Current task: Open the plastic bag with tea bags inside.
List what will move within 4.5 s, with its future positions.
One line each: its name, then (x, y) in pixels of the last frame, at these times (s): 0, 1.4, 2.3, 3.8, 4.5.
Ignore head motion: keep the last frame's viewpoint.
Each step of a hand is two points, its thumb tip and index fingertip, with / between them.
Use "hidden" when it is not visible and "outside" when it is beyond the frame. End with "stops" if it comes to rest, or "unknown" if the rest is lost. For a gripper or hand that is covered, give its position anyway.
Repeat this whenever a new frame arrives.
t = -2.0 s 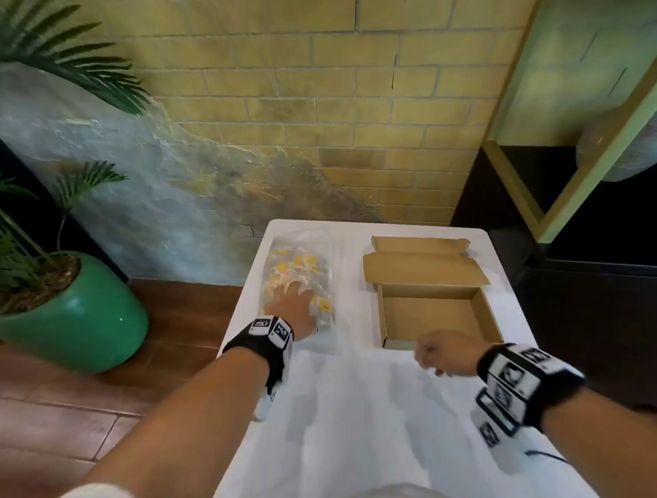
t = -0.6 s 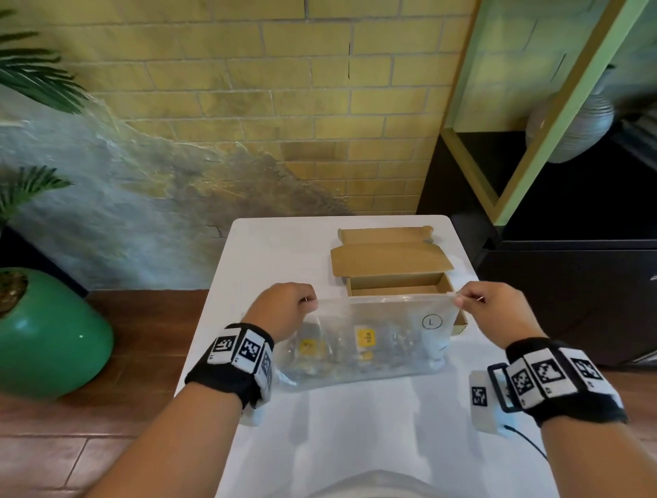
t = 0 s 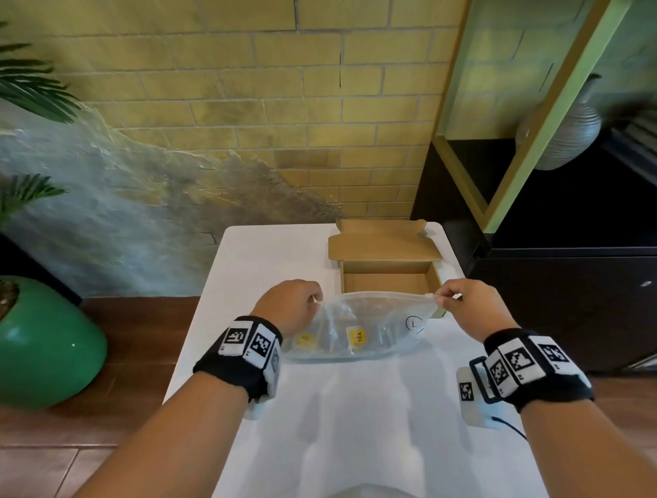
clear plastic bag of tea bags: (359, 327) (348, 317) (351, 329) (353, 345) (357, 337)
left hand: (314, 298)/(321, 297) (237, 294)/(244, 298) (274, 294)/(263, 314) (277, 312)/(273, 296) (284, 311)/(284, 300)
right hand: (439, 296)/(435, 303) (447, 291)/(447, 299) (438, 311)/(439, 315) (430, 310)/(441, 320) (429, 311)/(420, 317)

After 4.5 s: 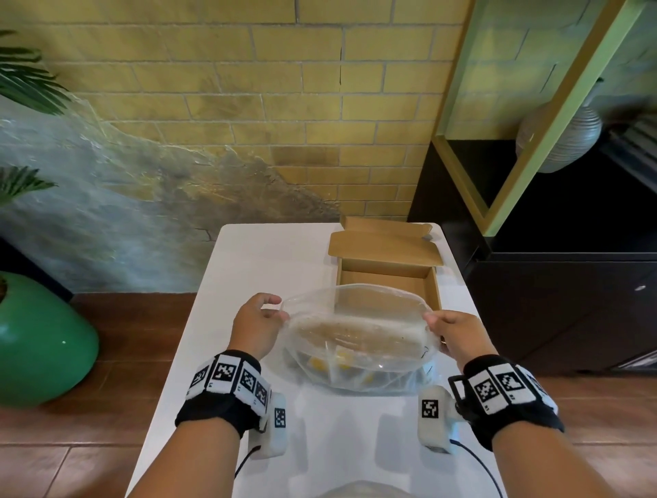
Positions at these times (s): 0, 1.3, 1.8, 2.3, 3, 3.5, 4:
clear plastic bag of tea bags: (356, 342) (349, 348) (343, 355) (336, 348) (324, 338) (305, 333) (274, 303)
left hand: (281, 314)/(281, 304) (262, 319)/(271, 321) (273, 312)/(274, 330) (270, 291)/(269, 318) (313, 353)/(313, 345) (264, 316)/(273, 315) (262, 311)/(254, 313)
right hand: (428, 316)/(420, 321) (438, 332)/(427, 326) (406, 332)/(398, 335) (413, 332)/(391, 333) (367, 334)/(355, 316) (354, 332)/(331, 311) (331, 333)/(323, 309)

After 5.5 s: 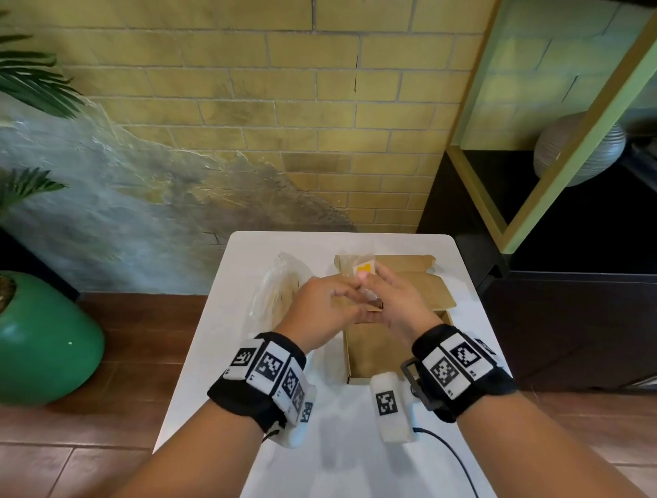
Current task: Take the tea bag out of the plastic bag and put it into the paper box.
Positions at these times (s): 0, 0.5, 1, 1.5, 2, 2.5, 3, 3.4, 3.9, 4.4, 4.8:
wrapped tea bag with yellow tag: (363, 272) (373, 298) (372, 309) (368, 303) (366, 288) (379, 289) (379, 297) (380, 303) (387, 282) (372, 261) (375, 257)
wrapped tea bag with yellow tag: hidden hidden hidden (285, 283) (351, 274) (374, 272) (372, 282) (373, 289) (383, 275) (386, 272) (389, 270)
wrapped tea bag with yellow tag: hidden hidden hidden hidden hidden hidden hidden hidden (311, 288) (355, 290) (367, 282)
left hand: (366, 306)/(370, 301) (280, 331)/(283, 342) (257, 328)/(265, 325) (301, 290)/(287, 276) (370, 302)/(356, 243) (306, 285)/(308, 268) (277, 341)/(271, 348) (257, 303)/(263, 313) (288, 268)/(287, 265) (345, 262)/(345, 255) (382, 271)/(366, 261)
right hand: (354, 272)/(349, 268) (385, 297)/(378, 274) (384, 307)/(378, 277) (383, 306)/(362, 297) (348, 285)/(338, 284) (385, 294)/(384, 290) (383, 299)/(393, 257) (389, 309)/(373, 290) (399, 304)/(379, 289) (349, 309)/(363, 272) (353, 298)/(356, 280)

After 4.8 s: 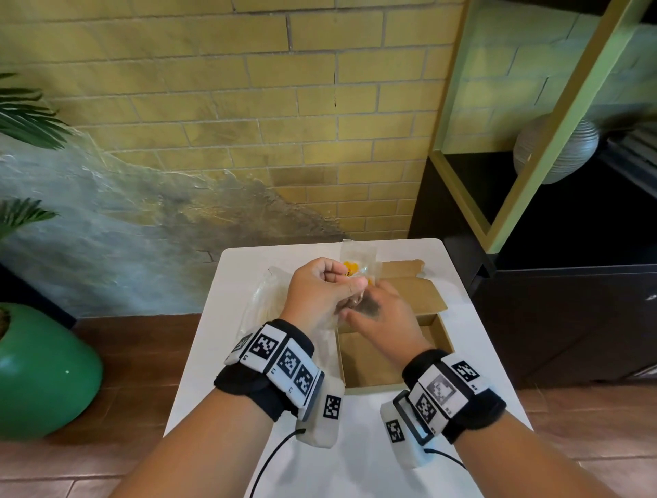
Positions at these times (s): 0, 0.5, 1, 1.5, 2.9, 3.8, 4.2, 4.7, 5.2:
wrapped tea bag with yellow tag: (359, 267) (382, 284) (403, 282) (401, 308) (381, 348) (399, 342) (396, 320) (417, 322) (408, 338)
wrapped tea bag with yellow tag: (374, 278) (377, 275) (392, 265) (393, 303) (378, 348) (386, 339) (378, 319) (366, 311) (371, 318)
wrapped tea bag with yellow tag: (352, 293) (361, 295) (333, 270) (383, 304) (374, 351) (376, 339) (362, 318) (358, 314) (364, 320)
left hand: (366, 281)/(350, 271) (363, 281)/(352, 272) (318, 265)/(312, 237) (352, 292)/(358, 290) (390, 369)/(379, 331) (382, 355)/(392, 344) (382, 335)/(379, 326) (359, 320)/(365, 309) (359, 325)/(363, 319)
right hand: (340, 308)/(342, 291) (378, 286)/(377, 296) (404, 278)/(408, 262) (395, 306)/(390, 296) (386, 335)/(383, 338) (392, 358)/(389, 349) (389, 329)/(382, 324) (432, 321)/(424, 307) (420, 347)/(413, 319)

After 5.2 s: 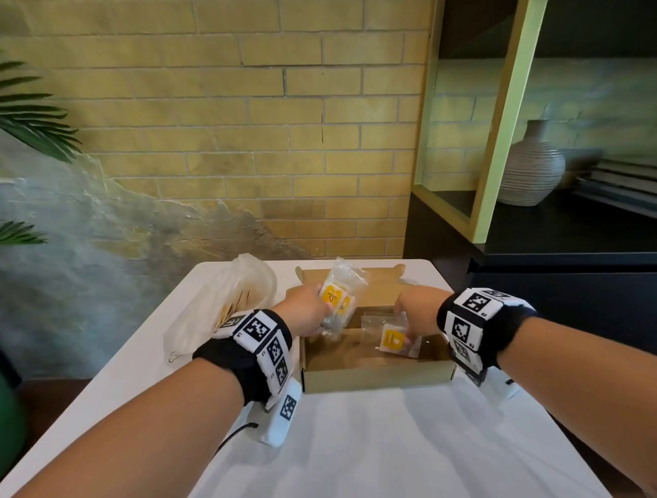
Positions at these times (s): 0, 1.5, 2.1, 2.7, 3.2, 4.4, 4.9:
wrapped tea bag with yellow tag: (391, 336) (385, 322) (391, 327) (391, 327) (391, 327) (391, 327) hidden
wrapped tea bag with yellow tag: (344, 296) (329, 316) (362, 283) (380, 311) (397, 349) (416, 346) (406, 329)
wrapped tea bag with yellow tag: (336, 299) (321, 317) (349, 288) (345, 285) (335, 335) stops
left hand: (329, 304)/(335, 297) (307, 315)/(310, 298) (371, 302)/(355, 284) (325, 280)/(329, 280) (325, 306)/(328, 309) (319, 298)/(325, 291) (316, 318)/(336, 293)
right hand: (405, 342)/(397, 314) (405, 304)/(398, 301) (355, 294)/(366, 299) (382, 311)/(381, 309) (410, 340)/(407, 335) (435, 333)/(425, 331) (417, 293)/(396, 300)

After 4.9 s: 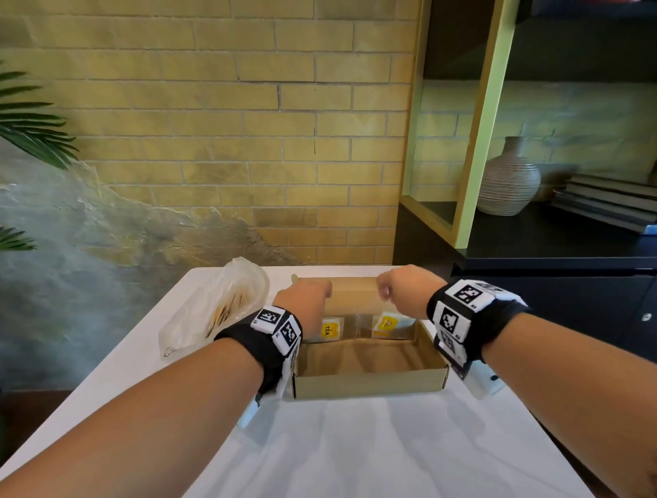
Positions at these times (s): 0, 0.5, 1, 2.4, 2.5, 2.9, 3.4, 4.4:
wrapped tea bag with yellow tag: hidden hidden hidden (259, 283) (270, 273) (332, 271) (378, 294) (413, 344)
left hand: (307, 317)/(326, 294) (306, 306)/(310, 308) (295, 280)/(305, 274) (250, 262)/(265, 259) (266, 252)/(279, 245) (339, 260)/(340, 240) (318, 263)/(321, 259) (364, 281)/(348, 294)
right hand: (402, 293)/(383, 300) (408, 306)/(404, 300) (395, 316)/(393, 319) (332, 315)/(325, 308) (320, 296)/(319, 270) (300, 277)/(317, 251) (365, 288)/(361, 271) (400, 324)/(403, 326)

